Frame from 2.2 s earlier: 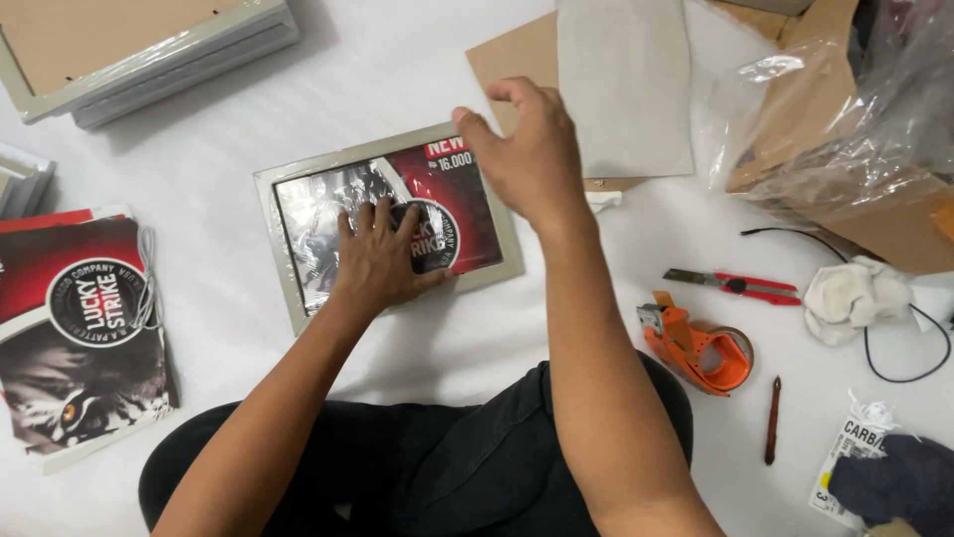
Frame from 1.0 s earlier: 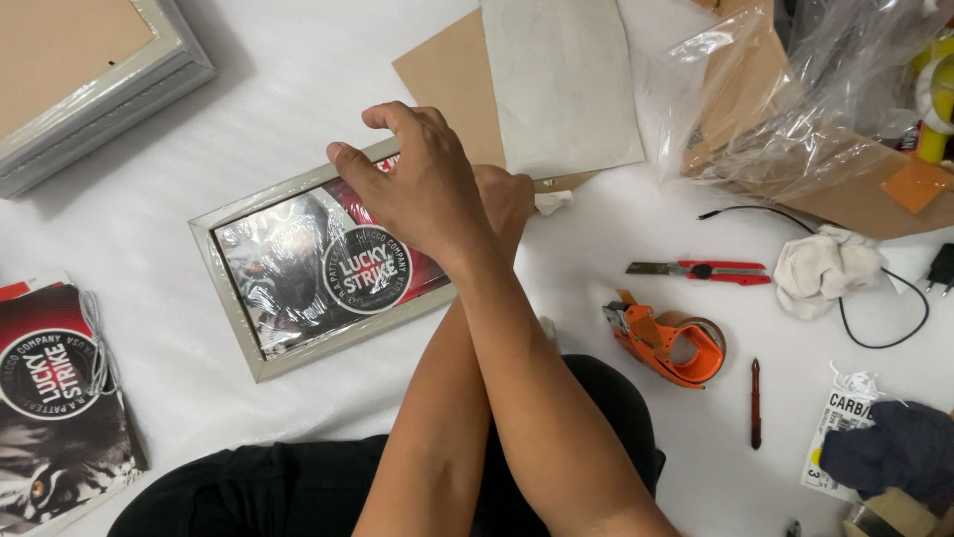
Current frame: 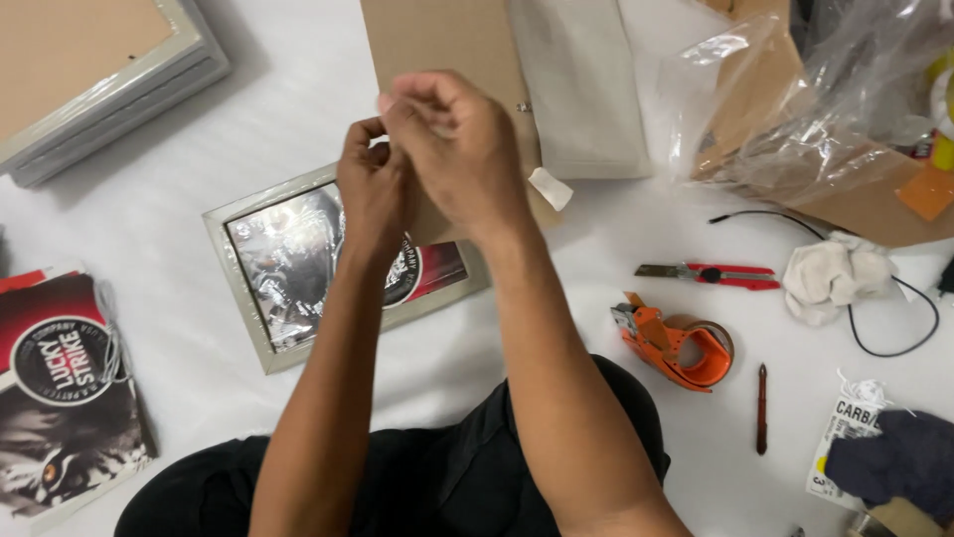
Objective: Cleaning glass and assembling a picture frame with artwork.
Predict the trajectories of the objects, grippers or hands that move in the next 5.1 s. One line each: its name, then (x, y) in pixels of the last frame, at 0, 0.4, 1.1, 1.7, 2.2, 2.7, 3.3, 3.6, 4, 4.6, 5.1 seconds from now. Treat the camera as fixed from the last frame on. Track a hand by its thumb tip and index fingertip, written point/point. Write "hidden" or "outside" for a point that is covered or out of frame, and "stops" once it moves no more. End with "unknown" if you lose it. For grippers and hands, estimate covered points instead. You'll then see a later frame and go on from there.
brown backing board with metal hangers: (447, 60) (349, 106) (272, 166) (446, 32) (399, 97) (378, 160) (395, 259) (387, 256) stops
left hand: (401, 130)/(404, 127) (247, 129)/(247, 105) (163, 248)/(184, 212) (396, 256)/(369, 210) (417, 270)/(388, 227) (169, 232)/(234, 227) (304, 308)/(281, 286) (304, 304)/(283, 287) (305, 297)/(287, 282) (324, 305)/(297, 286) (371, 336)/(366, 269)
right hand: (387, 113)/(394, 94) (431, 106)/(491, 62) (412, 112)/(419, 83) (531, 44)/(528, 45) (508, 70)/(518, 51) (490, 114)/(499, 92) (494, 232)/(505, 192) (485, 224)/(497, 191) (480, 228)/(500, 184) (485, 226)/(506, 186) (485, 222)/(508, 180)

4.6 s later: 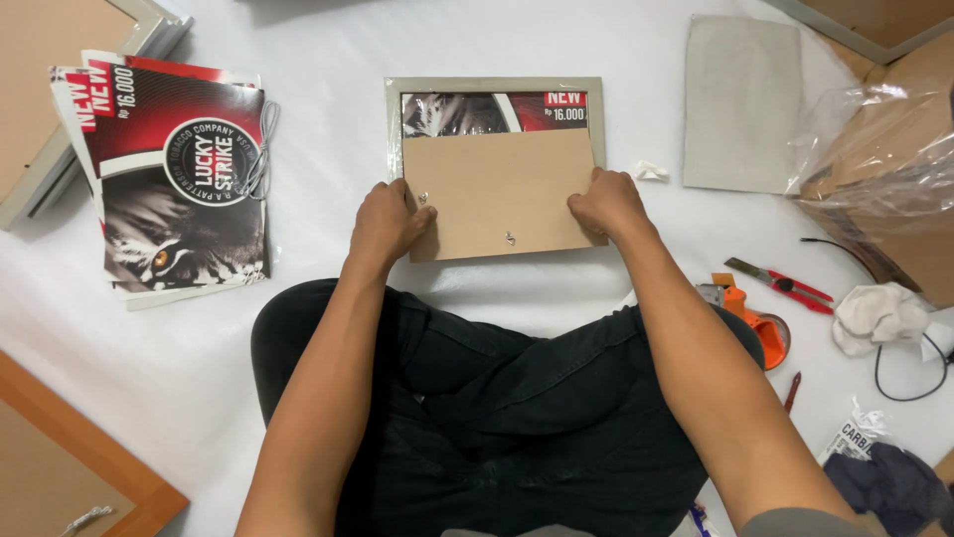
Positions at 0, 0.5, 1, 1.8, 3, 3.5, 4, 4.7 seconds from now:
brown backing board with metal hangers: (502, 194) (503, 190) (503, 170) (500, 159) stops
left hand: (430, 215)/(403, 193) (453, 258)/(476, 200) (457, 234)/(477, 179) (451, 225)/(435, 156) (419, 203)/(392, 159) (422, 190)/(402, 162) (424, 185)/(410, 169) (444, 211)/(403, 161)
right hand: (577, 205)/(595, 183) (579, 201)/(599, 179) (559, 241)/(569, 174) (564, 222)/(568, 168) (564, 214)/(577, 169) (619, 187)/(610, 163) (607, 193)/(601, 155) (589, 195)/(601, 153)

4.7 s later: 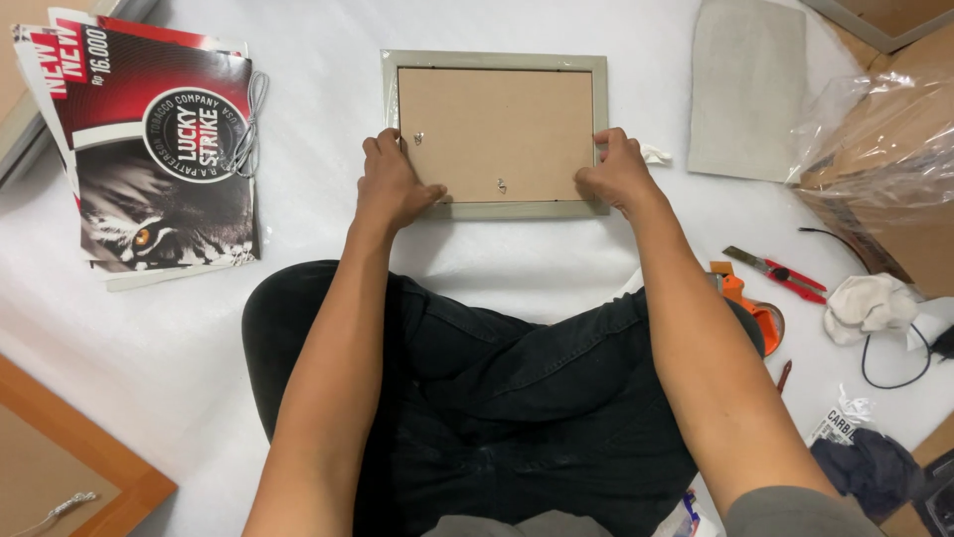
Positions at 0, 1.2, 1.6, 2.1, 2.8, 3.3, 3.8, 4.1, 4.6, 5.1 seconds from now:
left hand: (438, 192)/(396, 137) (445, 199)/(394, 130) (448, 202)/(407, 127) (445, 204)/(411, 135) (444, 205)/(412, 135) (447, 196)/(414, 131) (449, 178)/(406, 141) (431, 156)/(413, 146) (429, 151)/(423, 147) (433, 144)/(428, 144)
right hand: (585, 183)/(598, 141) (570, 203)/(590, 150) (571, 164)/(584, 102) (561, 180)/(574, 88) (446, 145)/(439, 77) (448, 148)/(451, 84) (474, 128)/(499, 67) (647, 161)/(655, 146) (624, 163)/(614, 139) (613, 160)/(611, 133)

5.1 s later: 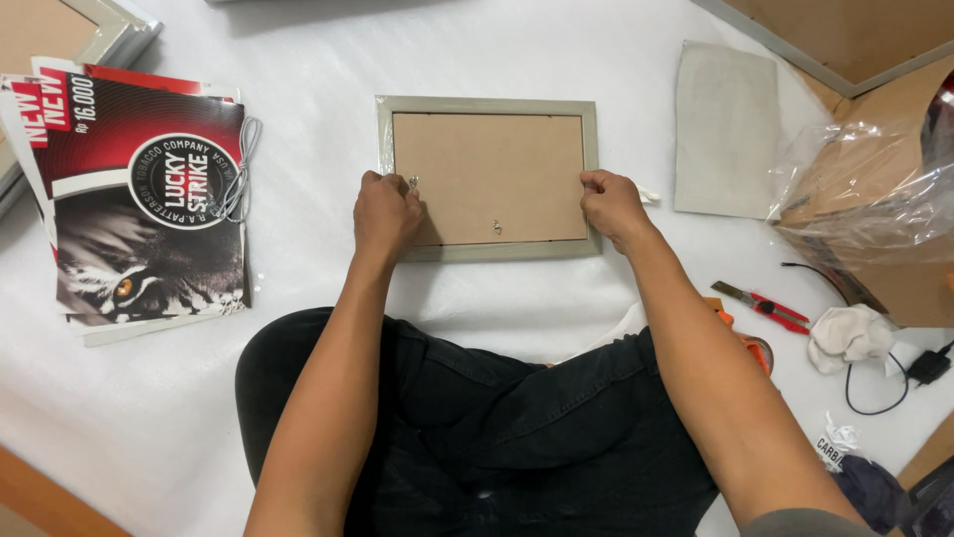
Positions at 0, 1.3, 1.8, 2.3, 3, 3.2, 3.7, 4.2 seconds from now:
brown backing board with metal hangers: (489, 179) (521, 168) (572, 224) (506, 252) (395, 300) hidden hidden hidden
silver-grey picture frame: (489, 179) (521, 173) (573, 235) (579, 196) (385, 314) (479, 209) (436, 21) (207, 30)
left hand: (411, 196)/(405, 195) (404, 192)/(391, 193) (429, 229)/(427, 237) (305, 174)/(405, 164) (244, 226)/(280, 191) (210, 190)/(309, 132) (261, 154)/(341, 112) (120, 182)/(245, 125)
right hand: (587, 207)/(583, 181) (665, 158)/(660, 120) (698, 235)/(716, 201) (735, 188)/(746, 181) (526, 373)/(527, 339) (621, 270)/(640, 299) (632, 292)/(530, 85) (349, 140)/(361, 127)

